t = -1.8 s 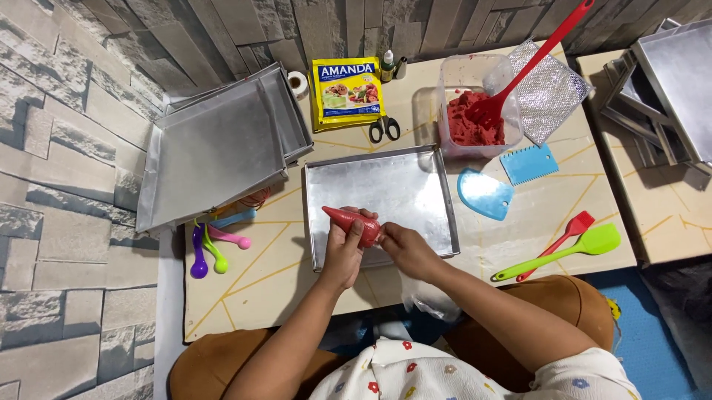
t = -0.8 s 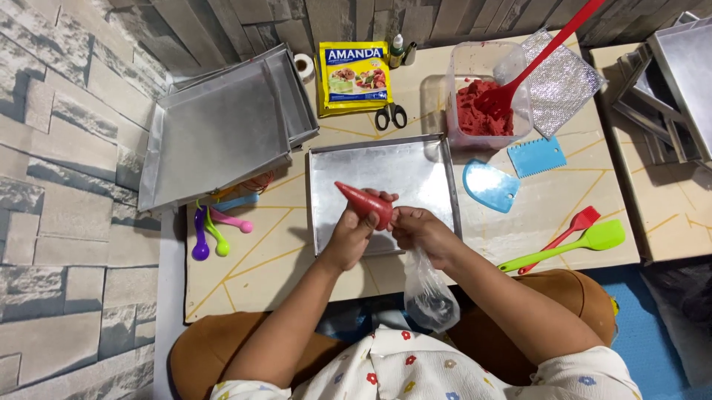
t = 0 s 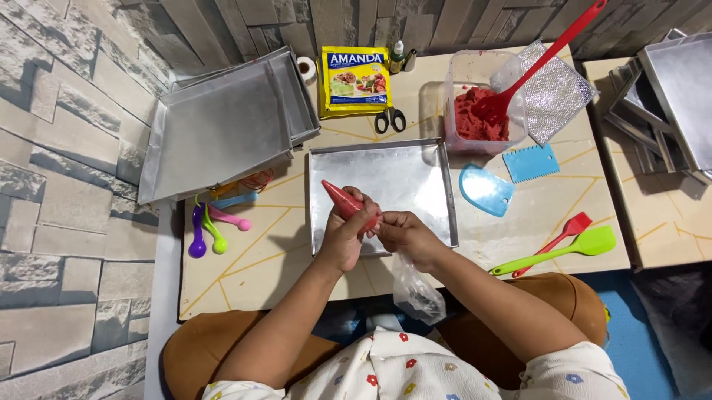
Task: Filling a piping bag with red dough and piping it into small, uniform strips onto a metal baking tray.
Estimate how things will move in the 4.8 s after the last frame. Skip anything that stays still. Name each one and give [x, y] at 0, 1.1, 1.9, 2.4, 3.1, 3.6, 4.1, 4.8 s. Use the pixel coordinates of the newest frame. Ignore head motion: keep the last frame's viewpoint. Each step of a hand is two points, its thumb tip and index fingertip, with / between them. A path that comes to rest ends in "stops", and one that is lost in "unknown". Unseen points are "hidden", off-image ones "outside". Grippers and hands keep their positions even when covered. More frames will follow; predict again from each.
piping bag with red dough: [353, 209] [357, 211] [356, 213] [362, 201] [357, 204] [366, 201] [376, 206] [392, 227]
left hand: [374, 206]/[358, 198] [371, 206]/[356, 197] [366, 201]/[356, 193] [357, 197]/[356, 180] [347, 190]/[358, 180] [351, 195]/[364, 185] [383, 211]/[379, 191] [386, 236]/[391, 221]
right hand: [373, 225]/[378, 233] [370, 229]/[378, 238] [373, 227]/[376, 239] [377, 220]/[381, 226] [379, 227]/[375, 227] [387, 213]/[387, 211] [403, 211]/[391, 184] [376, 248]/[370, 217]

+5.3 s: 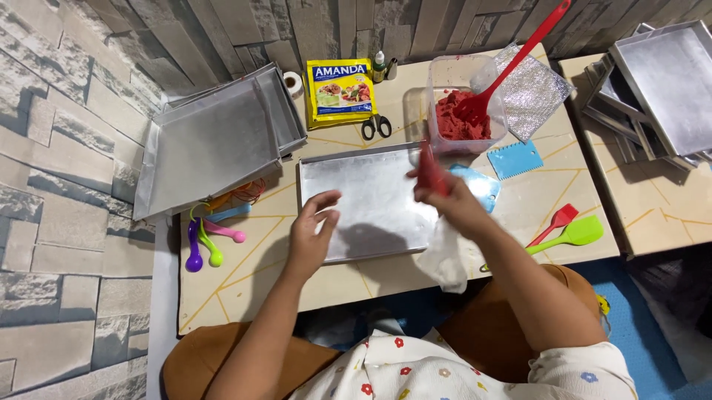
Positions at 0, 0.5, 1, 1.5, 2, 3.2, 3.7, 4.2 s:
piping bag with red dough: [431, 176] [487, 140] [495, 129] [510, 108] [517, 109] [399, 187] [379, 200] [386, 196]
shiny metal baking tray: [370, 202] [370, 202] [370, 202] [373, 205] [378, 205] [415, 195] stops
clear tub of red dough with red spatula: [466, 107] [466, 107] [467, 108] [461, 80] stops
left hand: [338, 212]/[335, 191] [318, 249]/[309, 221] [319, 250]/[311, 218] [315, 240]/[304, 207] [320, 235]/[308, 211] [361, 236]/[365, 219] [367, 242]/[374, 224] [388, 253]/[390, 239]
right hand: [410, 190]/[412, 182] [473, 153]/[475, 154] [477, 142]/[481, 141] [489, 115]/[496, 117] [504, 107]/[501, 112] [387, 208]/[389, 194] [355, 217]/[361, 202] [365, 210]/[370, 202]

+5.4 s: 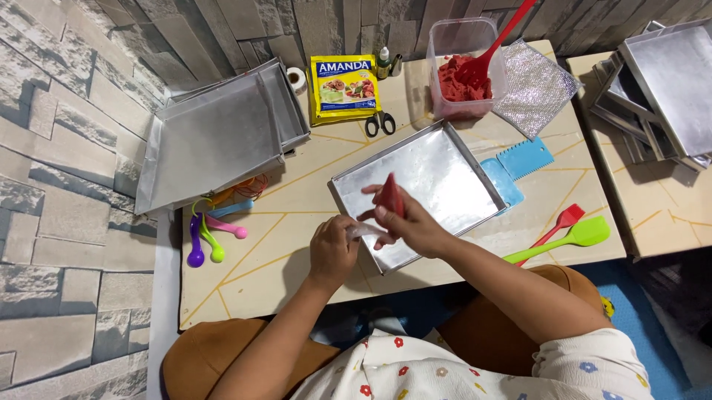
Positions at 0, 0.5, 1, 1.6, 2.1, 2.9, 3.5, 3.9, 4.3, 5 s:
piping bag with red dough: [390, 201] [382, 223] [390, 215] [403, 176] [432, 169] [425, 177] [421, 185] [408, 195] [397, 204] [370, 219]
left hand: [356, 234]/[352, 226] [393, 253]/[386, 244] [405, 267]/[405, 234] [378, 245]/[396, 239] [355, 243]/[365, 229] [357, 239]/[355, 235] [376, 244]/[372, 239] [357, 233]/[359, 217] [343, 225]/[339, 213] [349, 229]/[346, 205]
right hand: [378, 209]/[375, 201] [370, 228]/[370, 213] [375, 226]/[376, 197] [389, 181]/[394, 176] [415, 175]/[414, 163] [416, 187]/[417, 176] [412, 195]/[415, 181] [404, 204]/[408, 188] [394, 211]/[398, 196] [370, 228]/[375, 212]

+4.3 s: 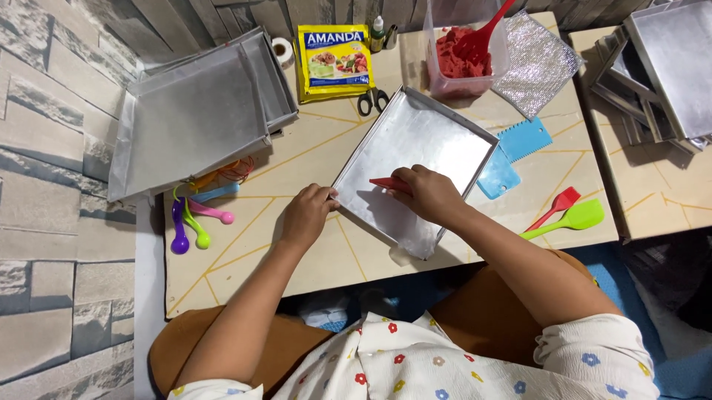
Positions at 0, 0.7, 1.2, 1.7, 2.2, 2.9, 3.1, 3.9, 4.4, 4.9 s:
piping bag with red dough: [395, 186] [366, 200] [366, 201] [367, 202] [368, 203] [371, 198] [379, 192] [403, 177] [415, 171] [374, 194]
shiny metal baking tray: [414, 171] [416, 168] [416, 169] [417, 169] [417, 170] [418, 170] [417, 171] [393, 184] [400, 174] [400, 164]
left hand: [338, 206]/[334, 195] [344, 211]/[341, 186] [345, 210]/[341, 184] [347, 211]/[343, 181] [347, 209]/[343, 182] [352, 209]/[340, 179] [360, 212]/[331, 185] [330, 207]/[318, 177] [338, 230]/[325, 180] [326, 210]/[322, 181]
right hand: [392, 192]/[395, 177] [366, 209]/[372, 193] [365, 210]/[371, 195] [367, 211]/[376, 199] [369, 212]/[377, 202] [373, 208]/[379, 197] [383, 202]/[390, 189] [399, 187]/[407, 174] [413, 183]/[420, 171] [374, 203]/[383, 191]

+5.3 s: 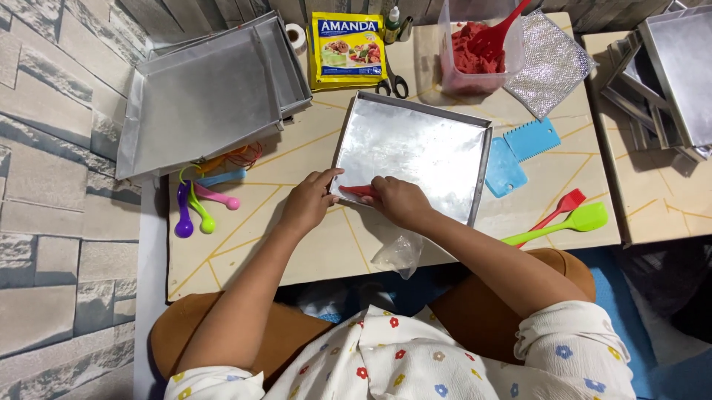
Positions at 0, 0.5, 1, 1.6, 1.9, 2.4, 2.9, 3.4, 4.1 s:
piping bag with red dough: [367, 191] [368, 192] [373, 194] [381, 196] [386, 196] [387, 197] [406, 195] [381, 169] [370, 171]
right hand: [369, 200]/[377, 190] [371, 200]/[380, 191] [378, 201]/[386, 194] [387, 204]/[390, 197] [391, 204]/[394, 198] [391, 203]/[397, 196] [410, 204]/[413, 193] [381, 178]/[384, 167] [368, 179]/[379, 171]

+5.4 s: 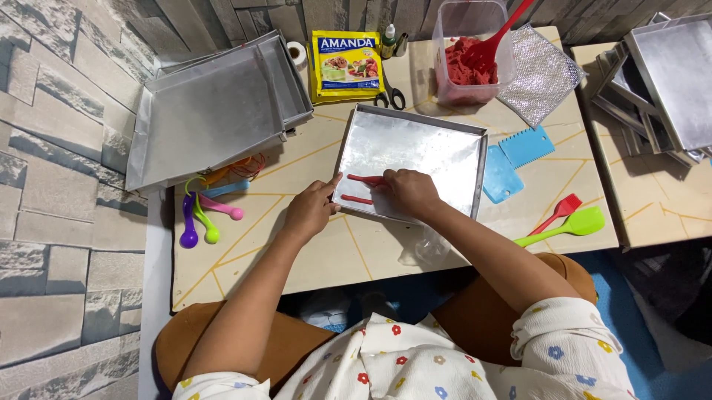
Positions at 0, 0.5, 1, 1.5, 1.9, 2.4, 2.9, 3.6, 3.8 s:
piping bag with red dough: [380, 181] [385, 181] [389, 181] [389, 181] [390, 183] [410, 165] [389, 162] [371, 157] [371, 157]
right hand: [386, 187]/[388, 182] [392, 186]/[392, 181] [393, 187]/[395, 181] [394, 186]/[396, 182] [395, 188]/[399, 182] [415, 174]/[418, 165] [394, 169]/[390, 159] [370, 163]/[381, 161] [368, 165]/[380, 161]

